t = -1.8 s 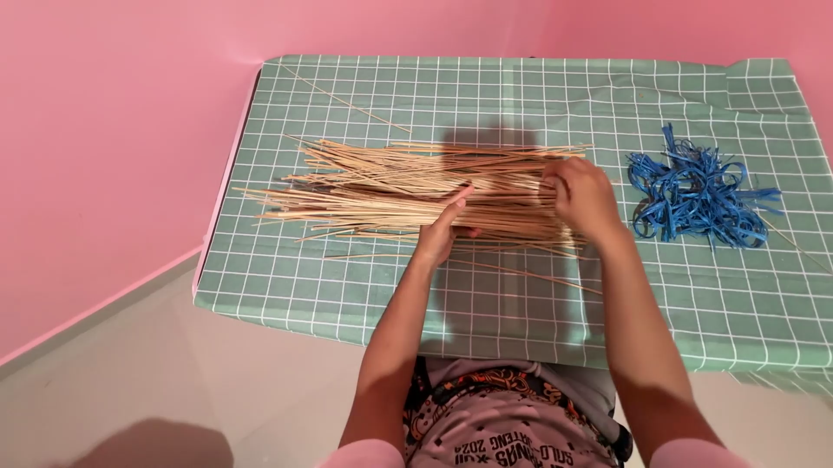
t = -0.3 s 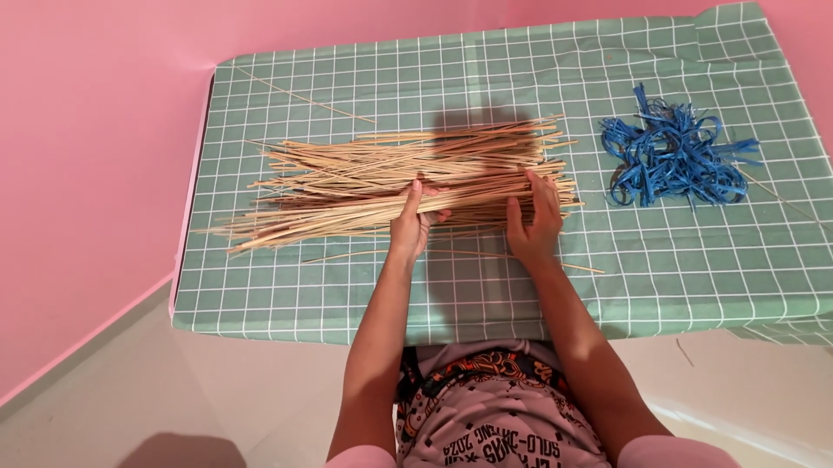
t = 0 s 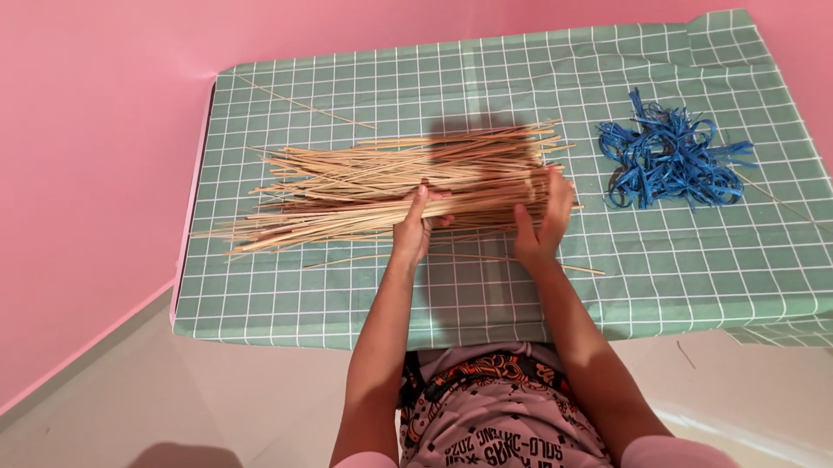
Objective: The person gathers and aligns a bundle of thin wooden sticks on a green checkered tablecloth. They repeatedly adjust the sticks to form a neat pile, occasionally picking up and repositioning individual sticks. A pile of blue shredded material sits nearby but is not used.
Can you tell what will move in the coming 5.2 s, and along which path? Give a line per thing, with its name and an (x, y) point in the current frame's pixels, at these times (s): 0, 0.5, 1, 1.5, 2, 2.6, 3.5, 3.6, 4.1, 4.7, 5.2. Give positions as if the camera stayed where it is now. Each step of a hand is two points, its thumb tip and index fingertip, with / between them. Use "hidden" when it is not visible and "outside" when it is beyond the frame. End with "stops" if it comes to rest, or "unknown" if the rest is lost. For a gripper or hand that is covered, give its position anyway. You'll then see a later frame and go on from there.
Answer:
left hand: (421, 187)/(440, 199) (422, 186)/(443, 184) (418, 184)/(442, 179) (420, 183)/(444, 178) (423, 186)/(436, 168) (422, 184)/(439, 180) (421, 184)/(437, 172) (420, 184)/(438, 172) (423, 185)/(438, 173) (413, 183)/(428, 183) (417, 184)/(431, 184)
right hand: (518, 201)/(550, 168) (511, 149)/(502, 138) (526, 140)/(525, 137) (581, 140)/(575, 135) (553, 163)/(540, 161) (511, 181)/(507, 179) (528, 133)/(519, 128) (527, 133)/(513, 130) (493, 176)/(487, 182) (482, 180)/(481, 180) (506, 144)/(504, 143)

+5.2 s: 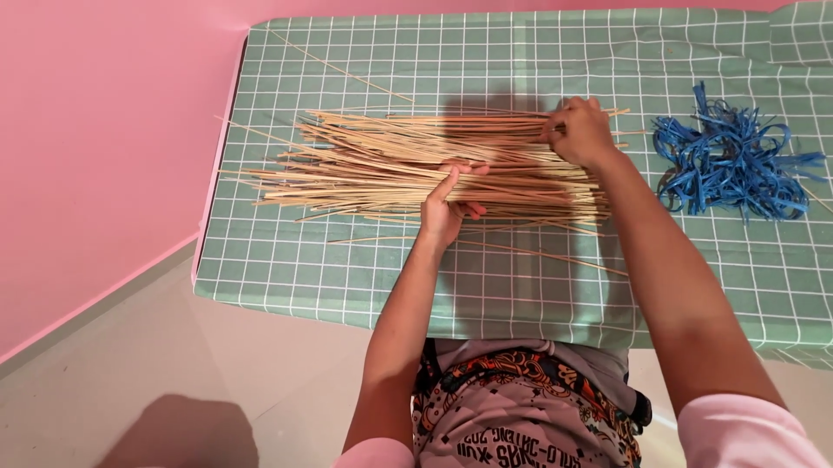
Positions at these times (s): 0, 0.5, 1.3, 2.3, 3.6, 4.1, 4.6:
bundle of thin wooden sticks: (424, 187) (422, 188) (425, 191) (423, 190) (428, 191) (429, 185) (455, 177)
left hand: (452, 169)/(466, 171) (452, 171)/(468, 167) (456, 170)/(460, 149) (455, 177)/(459, 154) (456, 177)/(457, 162) (458, 167)/(456, 158) (496, 149)/(493, 139)
right hand: (546, 135)/(544, 133) (552, 136)/(552, 135) (663, 105)/(658, 98) (567, 170)/(584, 156) (614, 170)/(628, 155) (622, 180)/(650, 149) (620, 116)/(626, 115)

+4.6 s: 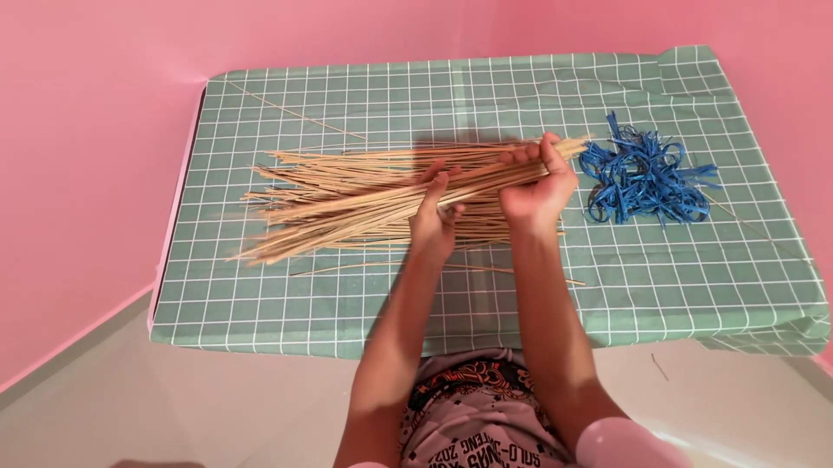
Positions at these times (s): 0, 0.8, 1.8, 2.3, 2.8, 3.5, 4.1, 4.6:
left hand: (445, 175)/(442, 167) (433, 180)/(429, 212) (376, 165)/(397, 182) (380, 173)/(388, 210) (383, 174)/(391, 210) (397, 173)/(395, 208) (480, 201)/(486, 197) (432, 201)/(445, 151)
right hand: (547, 141)/(552, 140) (594, 174)/(542, 178) (593, 193)/(559, 196) (588, 183)/(572, 202) (591, 177)/(578, 195) (594, 170)/(553, 189) (584, 168)/(562, 200) (558, 165)/(542, 202)

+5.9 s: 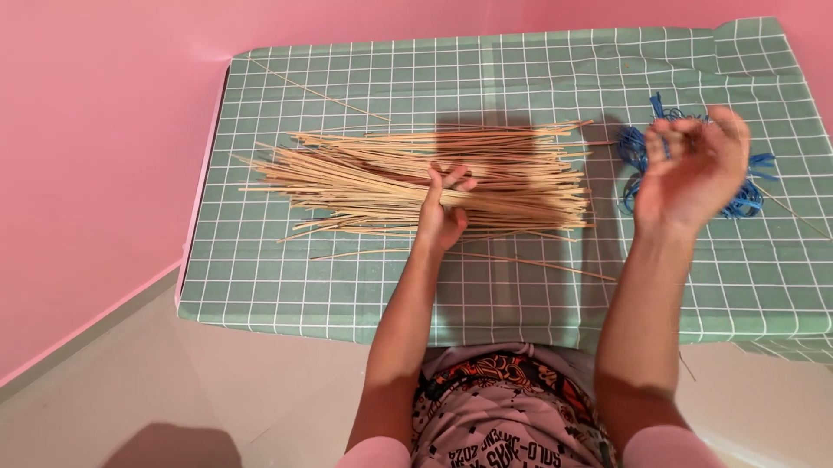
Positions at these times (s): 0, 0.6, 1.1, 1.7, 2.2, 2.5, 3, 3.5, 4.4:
left hand: (431, 170)/(466, 167) (436, 175)/(467, 168) (437, 173)/(467, 164) (441, 173)/(470, 163) (429, 175)/(454, 193) (433, 172)/(461, 173) (435, 171)/(464, 169) (437, 169)/(460, 158) (437, 172)/(464, 169)
right hand: (703, 124)/(716, 114) (518, 179)/(516, 176) (560, 122)/(548, 121) (512, 184)/(504, 186) (557, 168)/(549, 170) (537, 153)/(531, 148) (517, 169)/(513, 169) (543, 133)/(535, 132) (531, 165)/(526, 170)

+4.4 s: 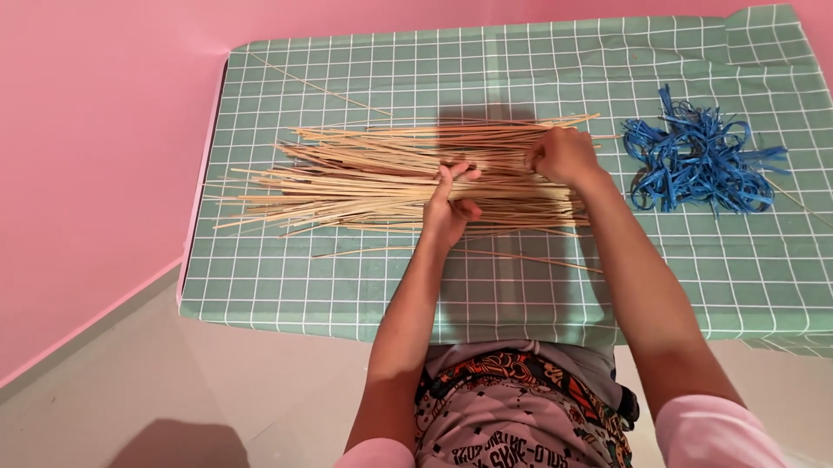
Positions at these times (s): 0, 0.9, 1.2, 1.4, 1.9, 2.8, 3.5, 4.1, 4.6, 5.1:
left hand: (439, 168)/(466, 165) (438, 166)/(461, 153) (438, 166)/(460, 151) (438, 165)/(459, 150) (438, 167)/(461, 181) (444, 167)/(464, 155) (440, 164)/(460, 154) (433, 167)/(455, 189) (434, 166)/(454, 189) (441, 166)/(462, 184)
right hand: (534, 160)/(529, 165) (555, 126)/(548, 125) (556, 133)/(548, 130) (545, 143)/(536, 142) (515, 169)/(512, 169) (538, 127)/(531, 124) (527, 168)/(513, 172) (528, 155)/(525, 151) (529, 164)/(525, 163) (539, 135)/(535, 133)

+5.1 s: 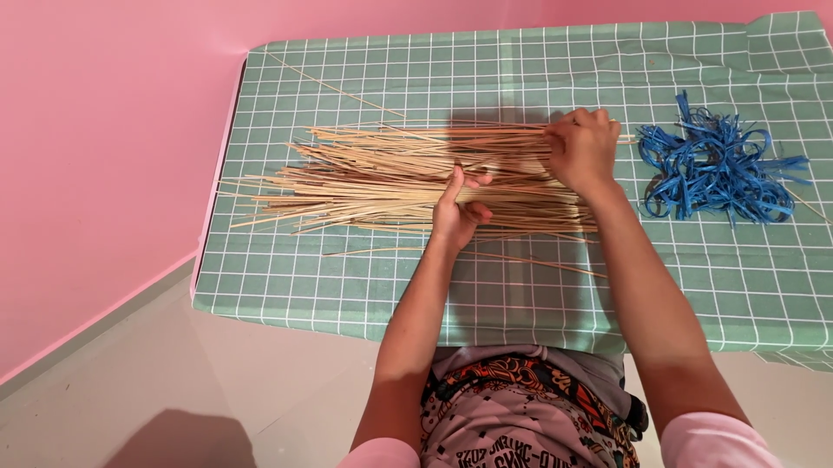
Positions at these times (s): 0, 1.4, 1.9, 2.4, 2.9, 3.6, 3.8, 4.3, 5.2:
left hand: (453, 168)/(473, 187) (444, 168)/(467, 158) (438, 168)/(469, 160) (421, 177)/(463, 155) (451, 168)/(470, 183) (464, 171)/(473, 157) (462, 171)/(472, 156) (473, 174)/(470, 151) (479, 185)/(469, 192)
right hand: (552, 140)/(548, 137) (529, 181)/(512, 179) (510, 179)/(507, 175) (512, 174)/(510, 172) (519, 176)/(518, 172) (545, 143)/(538, 145) (551, 134)/(547, 132) (542, 176)/(536, 178) (529, 163)/(527, 162)

